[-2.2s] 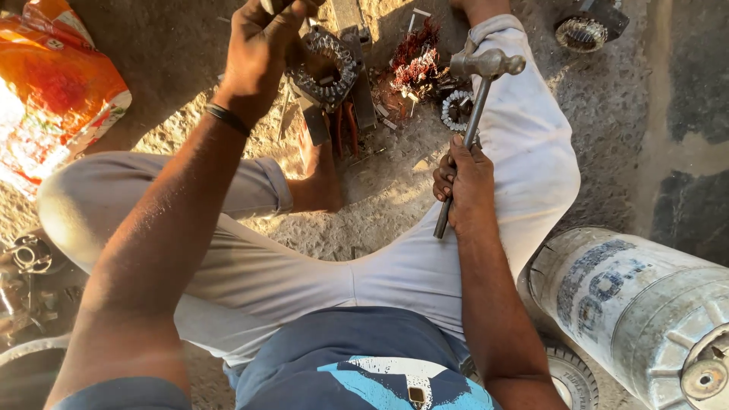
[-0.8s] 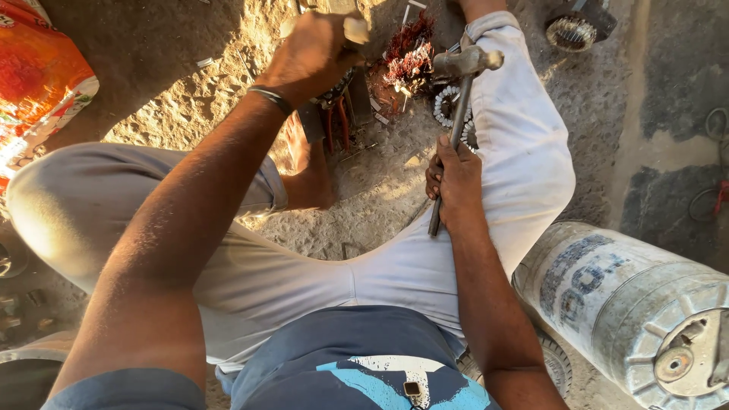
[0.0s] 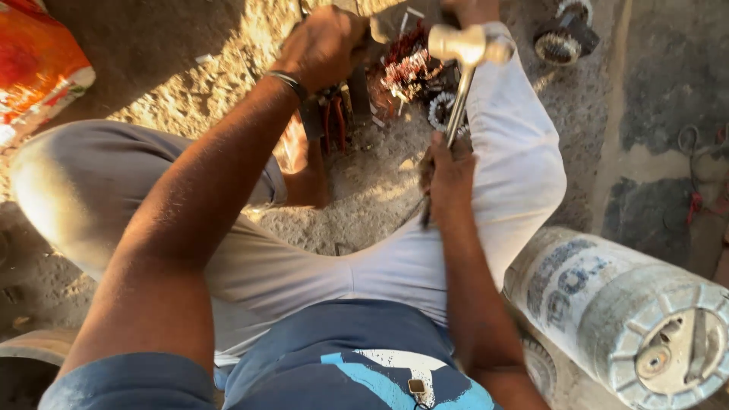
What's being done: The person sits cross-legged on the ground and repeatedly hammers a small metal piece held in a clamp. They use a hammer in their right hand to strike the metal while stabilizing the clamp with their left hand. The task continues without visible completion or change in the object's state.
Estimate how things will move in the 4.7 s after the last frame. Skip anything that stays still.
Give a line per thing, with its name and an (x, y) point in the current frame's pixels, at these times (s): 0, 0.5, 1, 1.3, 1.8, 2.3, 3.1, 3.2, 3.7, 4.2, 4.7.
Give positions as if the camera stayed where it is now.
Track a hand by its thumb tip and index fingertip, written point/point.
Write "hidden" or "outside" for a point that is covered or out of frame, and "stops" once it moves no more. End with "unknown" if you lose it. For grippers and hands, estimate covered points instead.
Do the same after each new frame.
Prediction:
ball-peen hammer with metal handle: (459, 105) (455, 106) (607, 125) (446, 100) (461, 112) (585, 110) (450, 111) (458, 108) (425, 113) (444, 119) (441, 124)
metal chisel: (376, 31) (354, 29) (370, 49) (372, 41) (352, 25) (366, 40) (358, 39) (363, 46) (370, 46) (315, 10) outside
left hand: (365, 52)/(349, 38) (361, 55)/(351, 39) (369, 62)/(365, 48) (361, 58)/(356, 44) (358, 53)/(350, 35) (366, 61)/(362, 44) (354, 66)/(346, 54) (358, 66)/(350, 54) (358, 63)/(354, 53) (331, 19)/(327, 23) (314, 28)/outside
right hand: (438, 138)/(435, 158) (440, 132)/(435, 155) (549, 134)/(522, 148) (428, 135)/(429, 150) (445, 139)/(439, 161) (514, 136)/(498, 143) (436, 136)/(436, 158) (444, 135)/(441, 157) (413, 145)/(417, 162) (428, 142)/(430, 163) (422, 138)/(428, 160)

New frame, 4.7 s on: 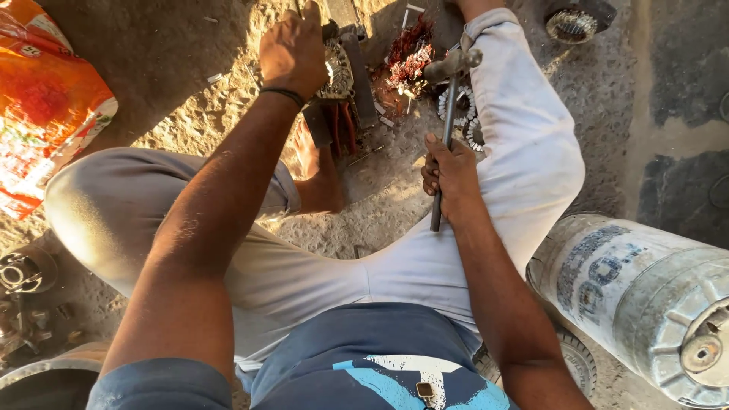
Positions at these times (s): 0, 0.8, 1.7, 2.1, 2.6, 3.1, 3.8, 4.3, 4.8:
ball-peen hammer with metal handle: (449, 116) (445, 118) (431, 110) (442, 119) (439, 116) (629, 108) (444, 119) stops
metal chisel: (294, 8) hidden (372, 22) (350, 22) (357, 32) (381, 32) (339, 16) (297, 22) hidden
left hand: (314, 35)/outside (325, 42)/(310, 19) (376, 17)/outside (362, 44)/(363, 28) (362, 48)/(365, 39) (372, 47)/(381, 26) (344, 30)/(341, 24) (334, 94)/(326, 23) (349, 97)/(300, 28)
right hand: (430, 133)/(438, 154) (434, 143)/(442, 157) (441, 121)/(443, 128) (429, 135)/(438, 154) (425, 136)/(435, 154) (634, 128)/(573, 139) (432, 139)/(435, 160) (427, 135)/(433, 156) (427, 132)/(432, 154)

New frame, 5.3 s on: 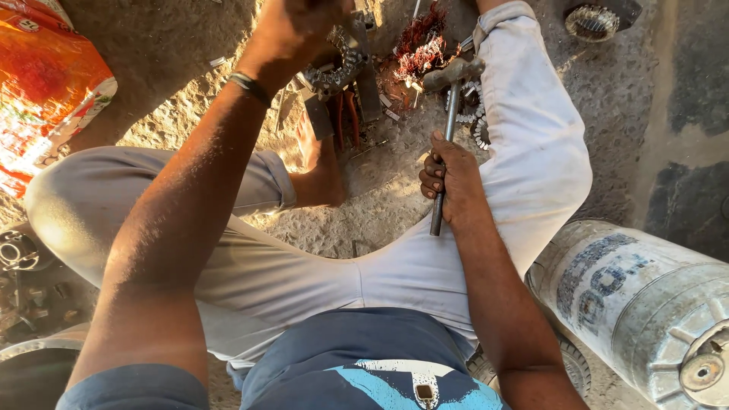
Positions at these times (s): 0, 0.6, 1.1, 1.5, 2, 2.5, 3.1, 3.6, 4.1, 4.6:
ball-peen hammer with metal handle: (450, 123) (448, 122) (451, 80) (457, 114) (468, 105) (521, 41) (451, 107) (610, 72) (507, 91) (476, 106)
metal chisel: hidden (363, 22) (376, 24) (336, 8) (365, 28) (381, 30) (374, 16) (388, 37) (393, 48) (363, 22)
left hand: (338, 8)/(341, 9) (368, 36)/(363, 10) (369, 41)/(370, 30) (353, 32)/(355, 29) (367, 49)/(364, 32) (374, 58)/(373, 18) (371, 43)/(365, 39) (386, 61)/(376, 34) (385, 58)/(377, 27) (369, 41)/(359, 37)
right hand: (438, 133)/(441, 157) (434, 134)/(439, 157) (453, 118)/(453, 143) (445, 142)/(442, 168) (459, 142)/(452, 167) (462, 125)/(458, 141) (441, 138)/(441, 160) (582, 125)/(548, 151) (473, 134)/(475, 159) (464, 131)/(461, 159)

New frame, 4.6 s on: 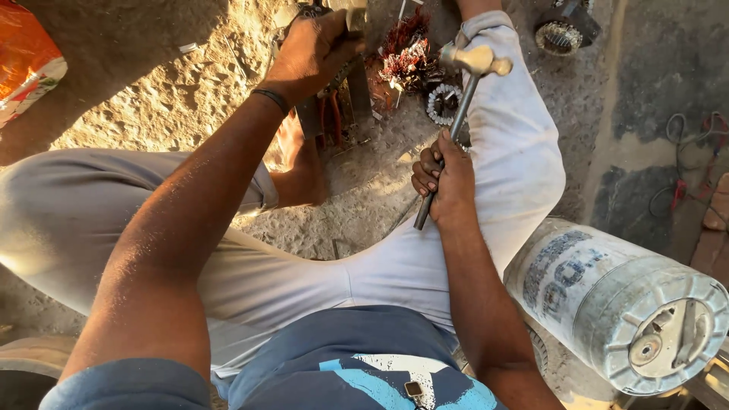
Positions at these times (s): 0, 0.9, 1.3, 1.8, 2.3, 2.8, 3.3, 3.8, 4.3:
ball-peen hammer with metal handle: (461, 112) (422, 115) (473, 98) (472, 100) (428, 102) (481, 93) (477, 95) (442, 106) (448, 115)
metal chisel: (354, 20) (374, 71) (357, 20) (364, 33) (364, 47) (379, 70) (373, 56) (372, 59) (370, 42)
left hand: (360, 40)/(349, 36) (364, 75)/(373, 55) (362, 44)/(360, 32) (365, 57)/(367, 37) (363, 63)/(365, 47) (367, 77)/(368, 65) (362, 71)/(361, 67) (366, 69)/(368, 61) (363, 65)/(369, 48)
right hand: (449, 134)/(445, 162) (432, 159)/(434, 167) (459, 129)/(453, 153) (459, 129)/(453, 155) (420, 141)/(422, 156) (463, 129)/(453, 153) (460, 134)/(452, 157) (440, 154)/(441, 164) (434, 148)/(432, 171)

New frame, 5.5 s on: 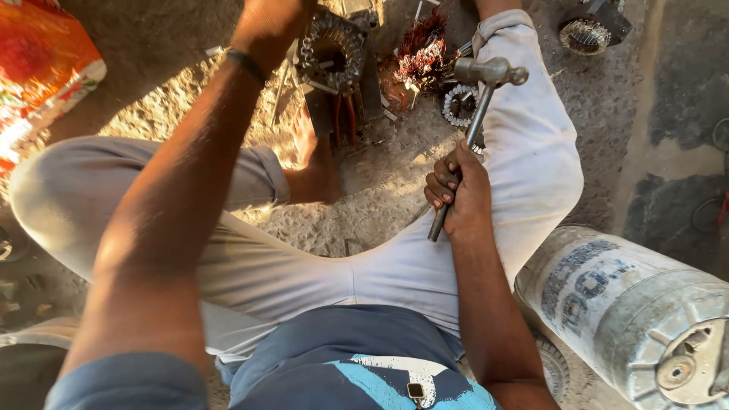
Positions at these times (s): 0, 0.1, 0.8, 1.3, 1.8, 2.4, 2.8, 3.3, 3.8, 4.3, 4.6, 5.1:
ball-peen hammer with metal handle: (476, 121) (473, 121) (465, 123) (461, 122) (457, 125) (708, 204) (479, 111) (482, 108) (661, 163) (474, 110) (488, 102) (484, 103)
metal chisel: hidden hidden (245, 82) (360, 14) (358, 22) (398, 36) (369, 18) (365, 24) (398, 48) (381, 30) (358, 27) (368, 36)
right hand: (466, 139)/(458, 168) (463, 140)/(454, 167) (455, 141)/(449, 167) (449, 141)/(445, 167) (448, 143)/(446, 168) outside/(634, 186) (463, 143)/(456, 168) (463, 137)/(455, 163) (619, 158)/(590, 143) (455, 140)/(451, 161) (468, 134)/(461, 159) (459, 144)/(448, 162)

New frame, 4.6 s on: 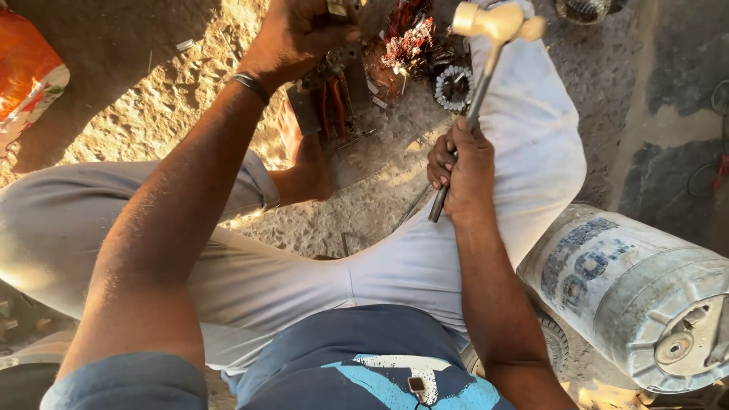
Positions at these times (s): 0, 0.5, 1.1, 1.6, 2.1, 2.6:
ball-peen hammer with metal handle: (482, 87) (477, 86) (423, 81) (435, 148) (412, 141) hidden
metal chisel: (337, 11) (349, 18) (339, 37) (322, 23) (397, 124) hidden
left hand: (351, 32)/(351, 22) (348, 49)/(331, 41) (344, 59)/(345, 43) (339, 25)/(332, 11) (386, 136)/(380, 144) (408, 146)/(408, 140)
right hand: (462, 122)/(456, 149) (452, 131)/(443, 149) (427, 135)/(422, 139) (419, 146)/(412, 153) (408, 151)/(398, 151) (382, 153)/(381, 142)

